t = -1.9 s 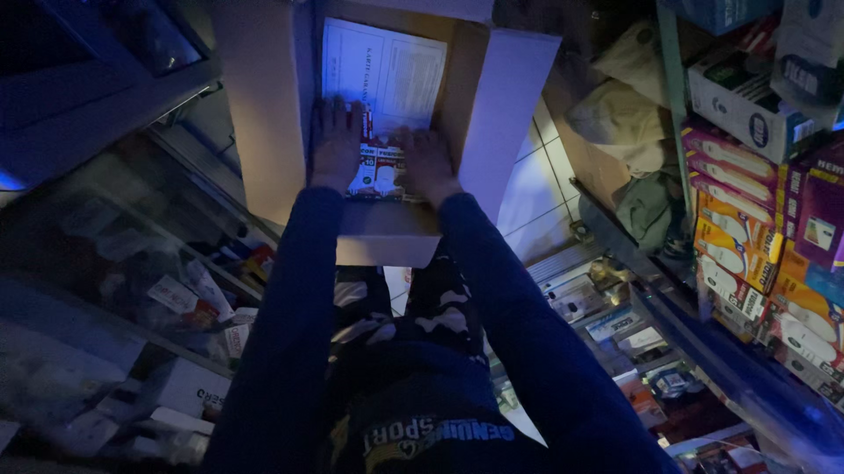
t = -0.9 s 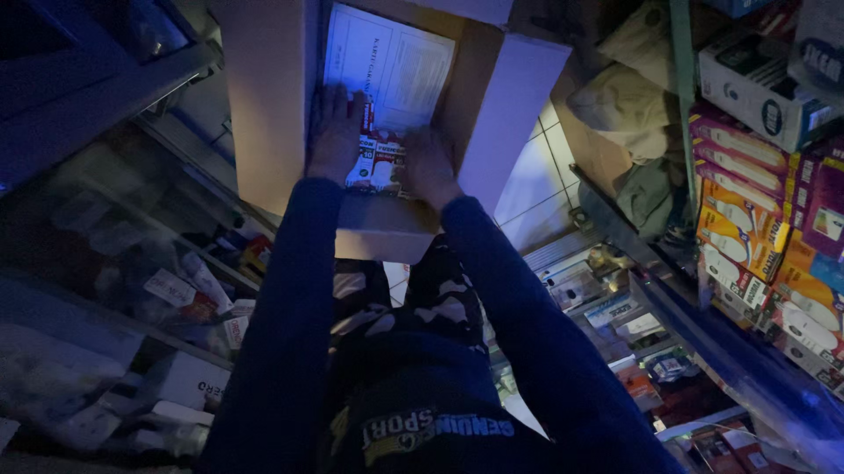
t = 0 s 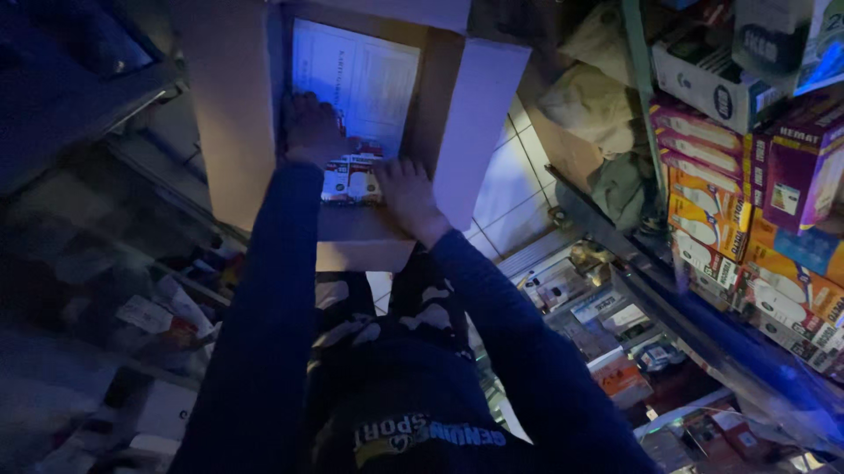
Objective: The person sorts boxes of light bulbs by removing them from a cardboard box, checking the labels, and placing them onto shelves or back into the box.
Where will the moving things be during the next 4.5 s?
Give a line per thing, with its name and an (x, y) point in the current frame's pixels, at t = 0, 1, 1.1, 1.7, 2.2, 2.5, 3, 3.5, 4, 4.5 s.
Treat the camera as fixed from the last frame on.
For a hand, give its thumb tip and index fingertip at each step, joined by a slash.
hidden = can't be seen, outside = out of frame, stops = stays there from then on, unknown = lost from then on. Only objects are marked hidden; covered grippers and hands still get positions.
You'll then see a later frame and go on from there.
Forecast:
red and white light bulb box: hidden (360, 233) (362, 270) (444, 462) outside outside outside outside outside outside
red and white light bulb box: (323, 136) (311, 220) (315, 242) (439, 371) (619, 443) (634, 464) (688, 456) (789, 469) outside outside
left hand: (357, 143)/(321, 109) (320, 209)/(311, 190) (322, 231)/(304, 197) (424, 365)/(421, 318) (584, 462)/(564, 408) (606, 469)/(596, 427) (659, 457)/(649, 423) outside/(764, 439) outside outside
right hand: (388, 190)/(380, 165) (360, 253)/(376, 204) (369, 295)/(391, 241) (463, 392)/(466, 339) outside/(661, 440) outside/(668, 467) outside/(724, 463) outside/(810, 468) outside outside

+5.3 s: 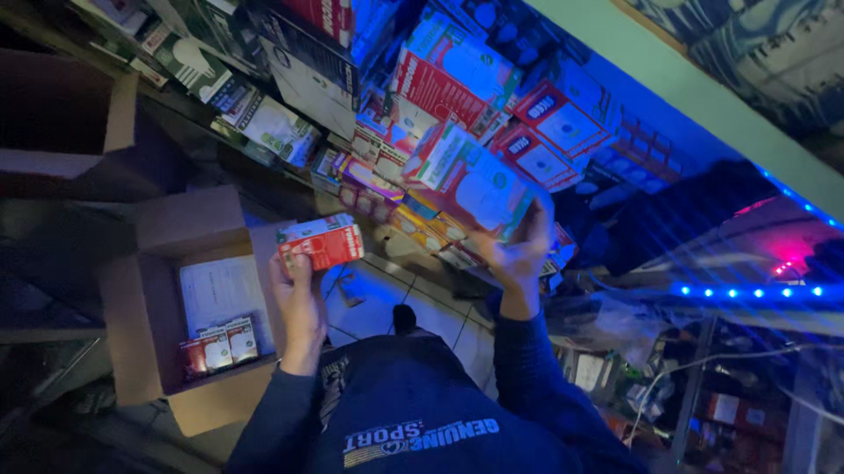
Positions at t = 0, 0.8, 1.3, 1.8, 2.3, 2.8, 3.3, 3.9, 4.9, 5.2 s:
red and white light bulb box: (470, 182) (506, 106) (453, 161) (411, 125) stops
red and white light bulb box: (320, 244) (404, 202) (375, 232) (379, 187) (375, 188) (397, 196) (406, 150) (398, 156) stops
left hand: (296, 257)/(296, 246) (402, 226)/(377, 196) (365, 238)/(348, 225) (369, 184)/(357, 174) (365, 184)/(351, 170) (374, 208)/(359, 163) (421, 176)/(355, 131) (430, 181)/(394, 133) (337, 261)/(308, 230) (298, 282)/(275, 257)
right hand: (474, 229)/(522, 185) (518, 161)/(573, 108) (460, 201)/(504, 163) (422, 169)/(467, 129) (431, 184)/(472, 151) (429, 235)/(452, 184) (438, 178)/(470, 155) (445, 175)/(462, 150) (378, 264)/(376, 247) (324, 278)/(319, 262)

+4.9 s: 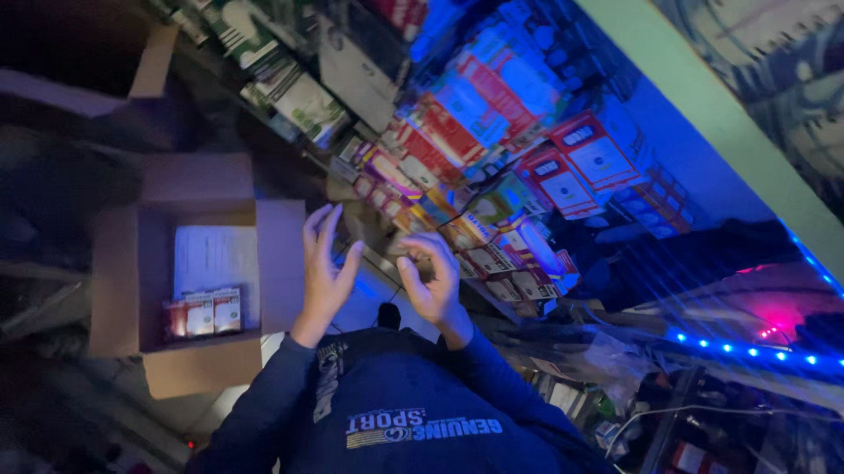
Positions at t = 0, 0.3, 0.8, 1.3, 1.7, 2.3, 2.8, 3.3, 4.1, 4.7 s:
red, white and green 10W bulb box: (199, 315) (199, 315) (199, 315) (199, 315) (199, 315) (199, 315) (191, 326) (208, 332) (206, 334) (179, 320)
red, white and green 10W bulb box: (227, 311) (227, 311) (227, 311) (227, 311) (227, 311) (227, 311) (220, 324) (238, 337) (231, 331) (206, 323)
left hand: (359, 245)/(339, 208) (314, 257)/(297, 227) (265, 277)/(254, 252) (300, 323)/(283, 300) (255, 352)/(237, 330) (159, 357)/(146, 334) (187, 330)/(170, 318) (203, 321)/(183, 302) (205, 324)/(198, 304) (179, 330)/(178, 294)
right hand: (402, 258)/(405, 241) (344, 260)/(344, 243) (279, 295)/(274, 277) (301, 310)/(292, 292) (260, 318)/(252, 301) (160, 338)/(155, 319) (212, 321)/(216, 306) (216, 302)/(229, 301) (218, 331)/(222, 308) (168, 325)/(174, 290)

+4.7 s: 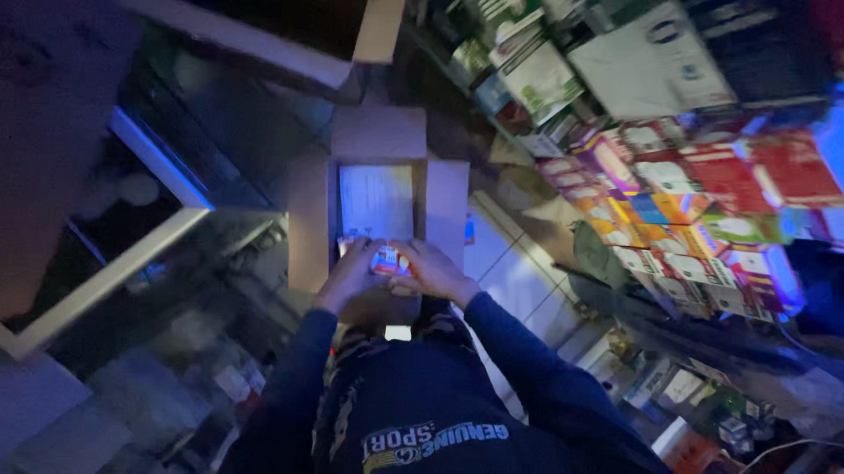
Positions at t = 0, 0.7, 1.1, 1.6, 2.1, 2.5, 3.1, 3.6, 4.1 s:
red, white and green 10W bulb box: (373, 261) (495, 370) (530, 409) (680, 397) (780, 400) (759, 345) (823, 368) outside outside
red, white and green 10W bulb box: (398, 266) (509, 406) (540, 446) (688, 435) (780, 444) (829, 437) outside outside outside
left hand: (388, 280)/(384, 241) (460, 382)/(442, 341) (502, 411)/(491, 383) (629, 380)/(611, 351) (718, 386)/(696, 349) (738, 369)/(722, 327) (807, 404)/(780, 340) outside/(825, 361) outside
right hand: (393, 283)/(393, 244) (539, 405)/(547, 358) (569, 446)/(579, 401) outside/(762, 437) outside (822, 446)/outside outside outside outside

